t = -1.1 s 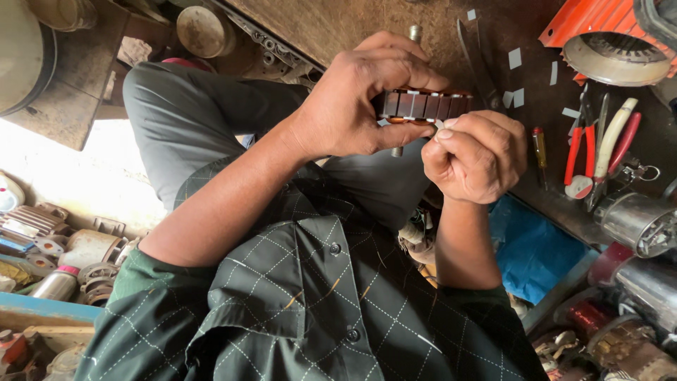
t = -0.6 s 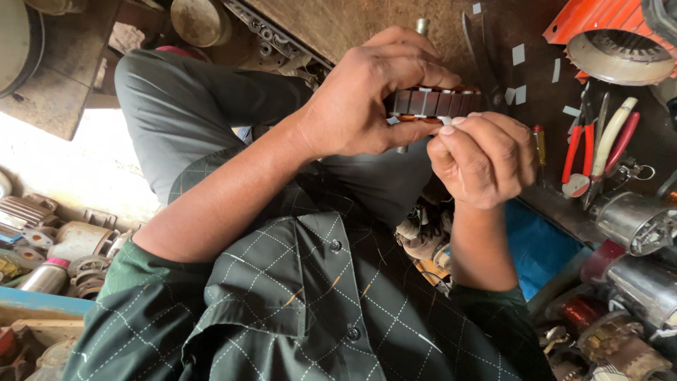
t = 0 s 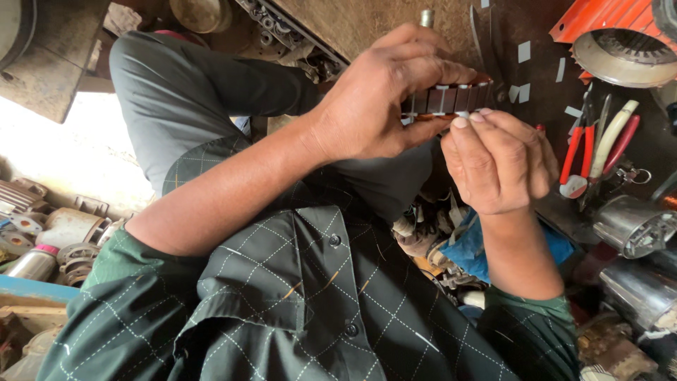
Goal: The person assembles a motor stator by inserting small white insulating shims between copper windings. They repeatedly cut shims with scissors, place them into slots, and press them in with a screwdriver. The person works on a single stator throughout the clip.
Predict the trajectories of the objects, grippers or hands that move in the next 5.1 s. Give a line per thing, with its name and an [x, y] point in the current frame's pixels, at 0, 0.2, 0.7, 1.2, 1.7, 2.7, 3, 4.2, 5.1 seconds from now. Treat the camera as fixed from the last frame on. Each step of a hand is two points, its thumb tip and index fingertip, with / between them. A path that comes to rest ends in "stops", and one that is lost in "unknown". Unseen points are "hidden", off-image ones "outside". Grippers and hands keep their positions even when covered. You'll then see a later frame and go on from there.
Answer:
copper-wound motor stator with shaft: [444, 98] [446, 104] [442, 96] [443, 96] [428, 115] [428, 117] [430, 107] [444, 96] [442, 98]
small white insulating shim: [462, 114] [461, 121] [459, 114] [459, 112] [438, 137] [437, 138] [440, 126] [459, 116] [454, 115]
left hand: [439, 126]/[472, 74] [437, 131]/[469, 80] [438, 122]/[462, 71] [437, 122]/[465, 72] [421, 148]/[445, 96] [417, 147]/[441, 98] [421, 140]/[448, 89] [433, 136]/[457, 73] [423, 123]/[459, 81]
right hand: [464, 118]/[461, 118] [460, 123]/[459, 123] [463, 120]/[462, 124] [465, 118]/[458, 119] [446, 146]/[462, 125] [437, 143]/[456, 127] [439, 132]/[460, 116] [458, 123]/[461, 128] [468, 118]/[465, 114]

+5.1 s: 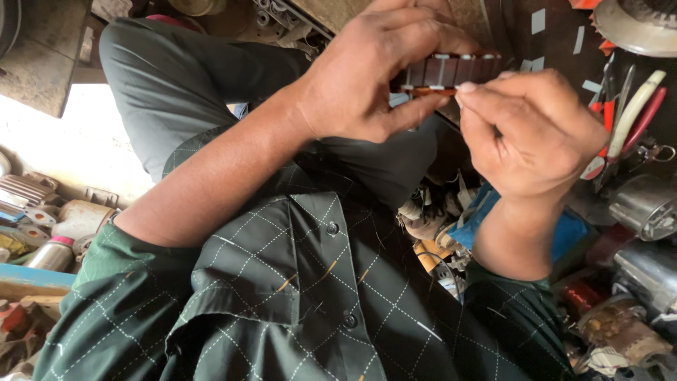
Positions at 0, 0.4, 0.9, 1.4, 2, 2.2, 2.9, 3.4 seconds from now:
copper-wound motor stator with shaft: [444, 72] [441, 83] [435, 93] [440, 93] [429, 92] [429, 92] [435, 99] [432, 98]
small white insulating shim: [458, 90] [449, 104] [441, 119] [440, 117] [426, 122] [423, 126] [432, 124] [432, 122]
yellow-handled screwdriver: hidden hidden [573, 112] [601, 127] [626, 140] [617, 96] [540, 104] [533, 102]
left hand: [424, 101]/[462, 51] [429, 119]/[453, 66] [428, 129]/[442, 80] [433, 142]/[450, 71] [426, 140]/[438, 77] [427, 145]/[435, 79] [435, 141]/[444, 80] [432, 143]/[443, 81]
right hand: [474, 93]/[469, 89] [457, 113]/[466, 102] [446, 113]/[456, 112] [525, 130]/[532, 113] [604, 139]/[609, 127] [569, 112]/[590, 92] [494, 100]/[541, 83] [486, 101]/[538, 80]

